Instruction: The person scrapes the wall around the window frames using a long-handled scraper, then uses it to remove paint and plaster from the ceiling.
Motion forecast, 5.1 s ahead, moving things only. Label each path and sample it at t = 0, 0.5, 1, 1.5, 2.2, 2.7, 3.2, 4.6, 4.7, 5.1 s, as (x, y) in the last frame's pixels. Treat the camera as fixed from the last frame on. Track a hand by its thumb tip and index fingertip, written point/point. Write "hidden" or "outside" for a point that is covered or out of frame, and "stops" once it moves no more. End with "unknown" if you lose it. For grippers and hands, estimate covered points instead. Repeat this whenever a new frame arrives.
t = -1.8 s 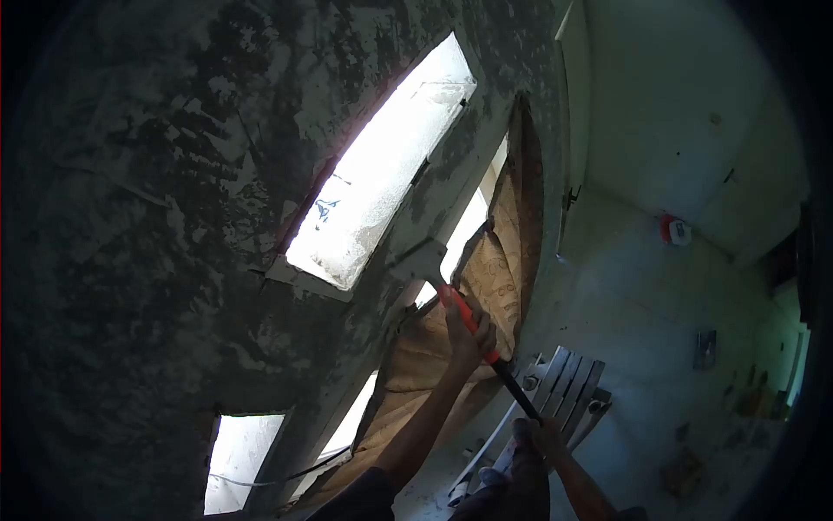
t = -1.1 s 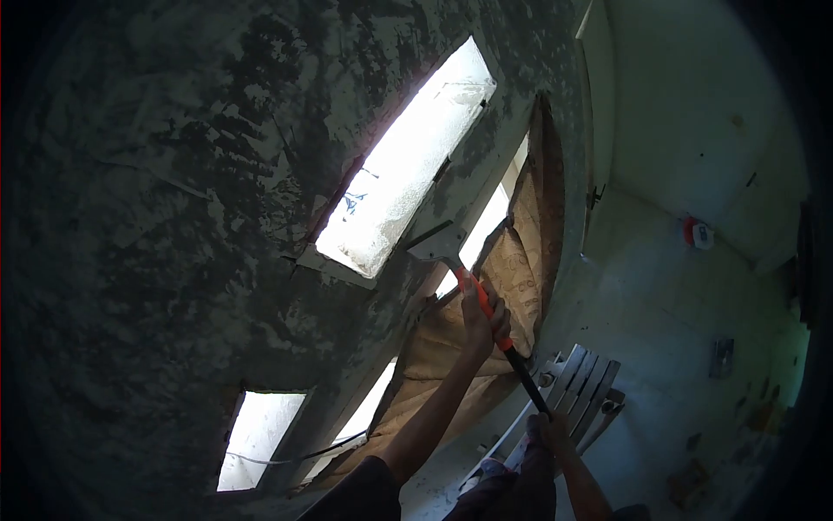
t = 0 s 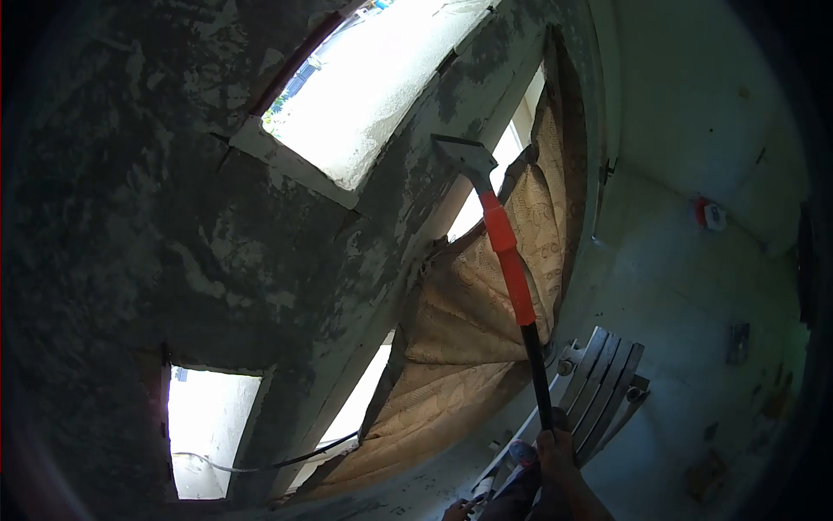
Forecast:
long-handled orange and black scraper: (521, 300) (598, 292) (636, 315) (666, 395) (605, 390) (568, 436) (534, 460) (478, 368) (477, 379) (487, 388)
left hand: (472, 500)/(473, 501) (492, 495)/(497, 496) (501, 507)/(501, 497) outside outside outside outside outside outside outside
right hand: (544, 432)/(539, 449) (554, 442)/(553, 458) (565, 452)/(556, 467) (527, 482)/(523, 491) (521, 482)/(505, 482) (517, 471)/(501, 470) (526, 463)/(506, 462) (486, 284)/(463, 332) (482, 304)/(462, 350) (486, 302)/(466, 357)

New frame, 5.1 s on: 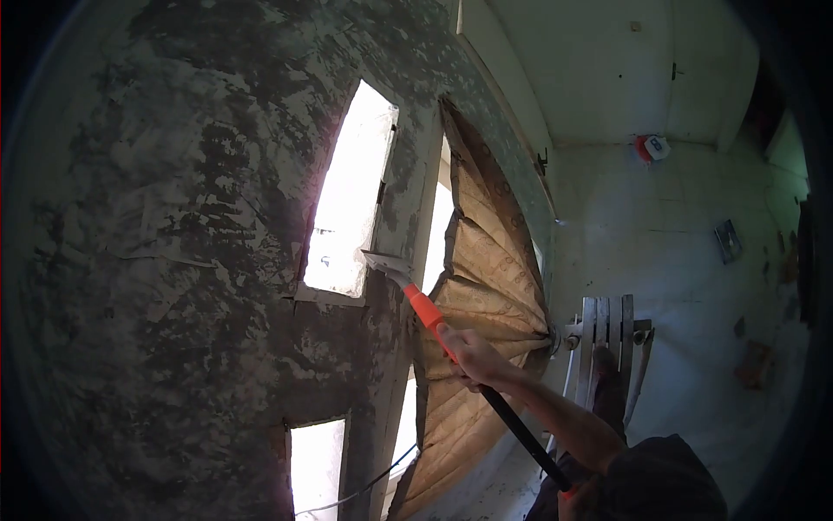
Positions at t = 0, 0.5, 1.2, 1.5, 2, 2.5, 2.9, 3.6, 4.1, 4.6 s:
long-handled orange and black scraper: (472, 371) (468, 384) (473, 368) (474, 371) (479, 334) (497, 357) (512, 370) (499, 358) (495, 346) (493, 346)
left hand: (543, 464)/(552, 468) (553, 474)/(564, 473) (567, 481)/(576, 476) (576, 480)/(582, 479) (580, 462)/(576, 476) (576, 453)/(568, 469) (589, 454)/(582, 467) (595, 462)/(599, 467) (592, 455)/(593, 472) (588, 461)/(589, 475)
right hand: (444, 328)/(449, 358) (435, 333)/(441, 363) (446, 301)/(446, 330) (444, 309)/(447, 337) (444, 274)/(446, 305) (452, 268)/(446, 300) (466, 288)/(460, 311) (463, 294)/(466, 319) (457, 283)/(464, 312) (459, 279)/(462, 308)

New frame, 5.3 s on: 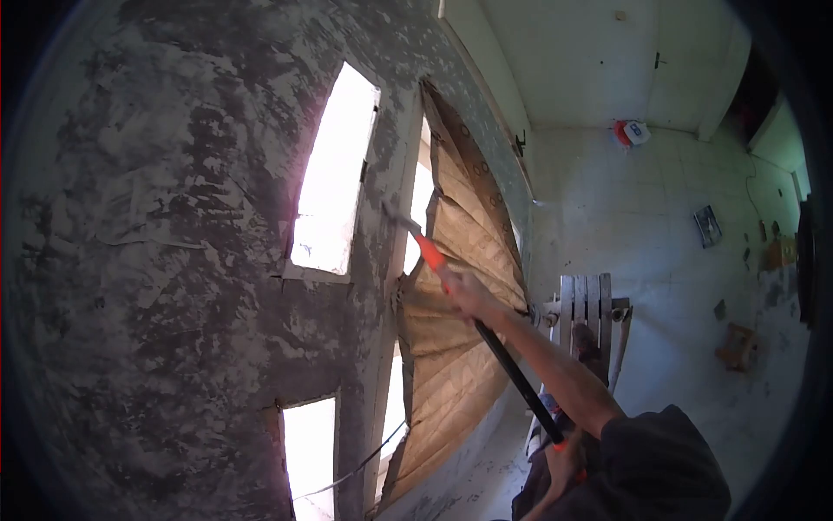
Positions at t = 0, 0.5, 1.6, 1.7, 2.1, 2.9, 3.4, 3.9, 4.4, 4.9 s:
long-handled orange and black scraper: (479, 326) (482, 326) (500, 358) (495, 351) (485, 323) (487, 319) (488, 324) (484, 327) (486, 326) (486, 319)
left hand: (578, 431)/(580, 440) (581, 428)/(581, 441) (624, 453)/(620, 466) (589, 440)/(588, 454) (581, 435)/(578, 452) (580, 434)/(577, 448) (580, 438)/(577, 453) (577, 437)/(572, 456) (581, 434)/(574, 453) (579, 426)/(574, 443)
right hand: (442, 259)/(449, 286) (439, 263)/(449, 288) (428, 280)/(430, 284) (429, 285)/(431, 296) (443, 252)/(449, 281) (444, 258)/(453, 284) (444, 255)/(456, 290) (440, 256)/(452, 291) (444, 252)/(454, 283) (440, 238)/(445, 267)

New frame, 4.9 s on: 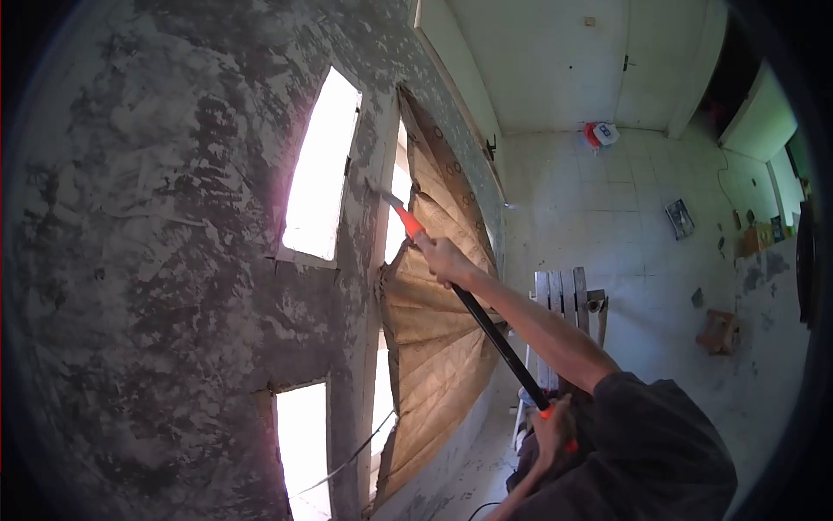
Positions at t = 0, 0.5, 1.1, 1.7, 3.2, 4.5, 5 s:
long-handled orange and black scraper: (466, 297) (465, 278) (473, 288) (464, 274) (464, 270) (468, 256) (464, 274)
left hand: (566, 396)/(563, 413) (557, 386)/(555, 406) (579, 385)/(579, 404) (557, 376)/(554, 398) (567, 370)/(564, 392) (564, 359)/(561, 381) (575, 372)/(574, 393)
right hand: (419, 224)/(425, 253) (419, 212)/(426, 242) (425, 226)/(437, 256) (420, 211)/(430, 238) (419, 211)/(434, 235) (421, 195)/(432, 220) (413, 214)/(428, 242)

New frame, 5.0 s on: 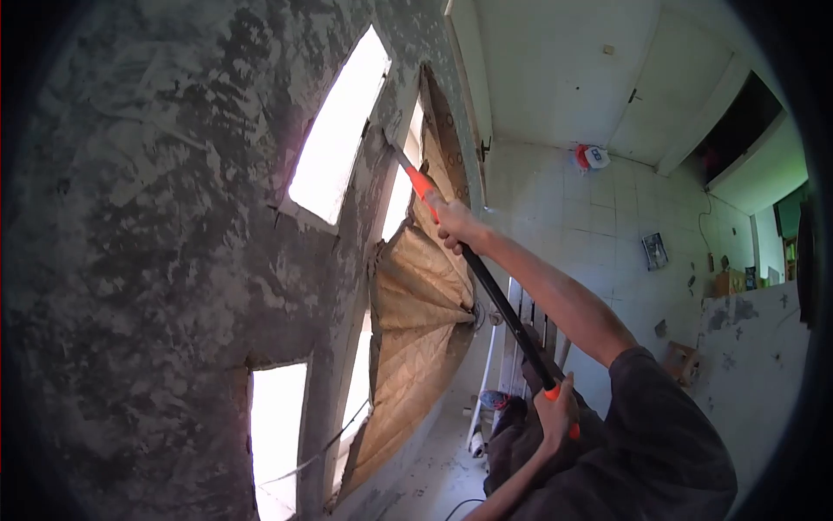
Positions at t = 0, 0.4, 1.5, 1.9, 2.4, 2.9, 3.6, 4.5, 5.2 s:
long-handled orange and black scraper: (474, 262) (481, 289) (459, 300) (466, 276) (472, 272) (479, 274) (477, 237) (461, 223) (467, 207)
left hand: (569, 375)/(567, 395) (583, 396)/(579, 415) (548, 424)/(546, 447) (544, 398)/(535, 418) (555, 387)/(549, 408) (567, 387)/(561, 407) (559, 353)/(556, 373) (540, 337)/(538, 351) (549, 329)/(547, 339)
right hand: (429, 191)/(438, 224) (432, 221)/(442, 251) (419, 222)/(427, 251) (426, 207)/(432, 234) (430, 197)/(436, 223) (433, 197)/(440, 227) (433, 166)/(437, 193) (429, 158)/(433, 179) (434, 150)/(434, 177)

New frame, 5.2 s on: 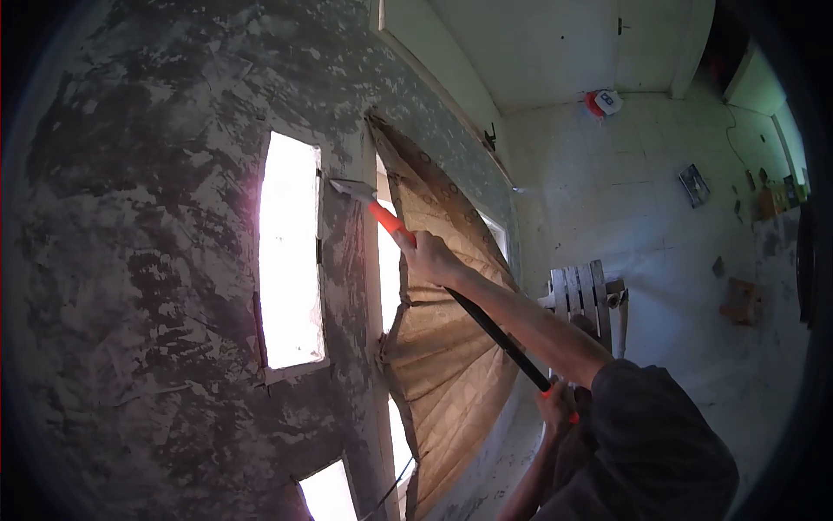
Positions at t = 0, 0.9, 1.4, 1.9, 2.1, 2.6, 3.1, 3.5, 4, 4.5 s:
left hand: (564, 387)/(561, 398) (572, 388)/(572, 396) (576, 377)/(578, 389) (570, 382)/(566, 397) (578, 390)/(582, 399) (570, 394)/(567, 409) (571, 403)/(567, 417) (564, 402)/(560, 416) (568, 404)/(563, 416) (576, 407)/(574, 416)
right hand: (398, 239)/(412, 261) (410, 236)/(423, 256) (411, 233)/(428, 255) (406, 221)/(423, 248) (406, 216)/(422, 240) (403, 229)/(424, 255) (407, 232)/(426, 255) (403, 231)/(421, 256) (406, 228)/(422, 253) (407, 243)/(424, 261)

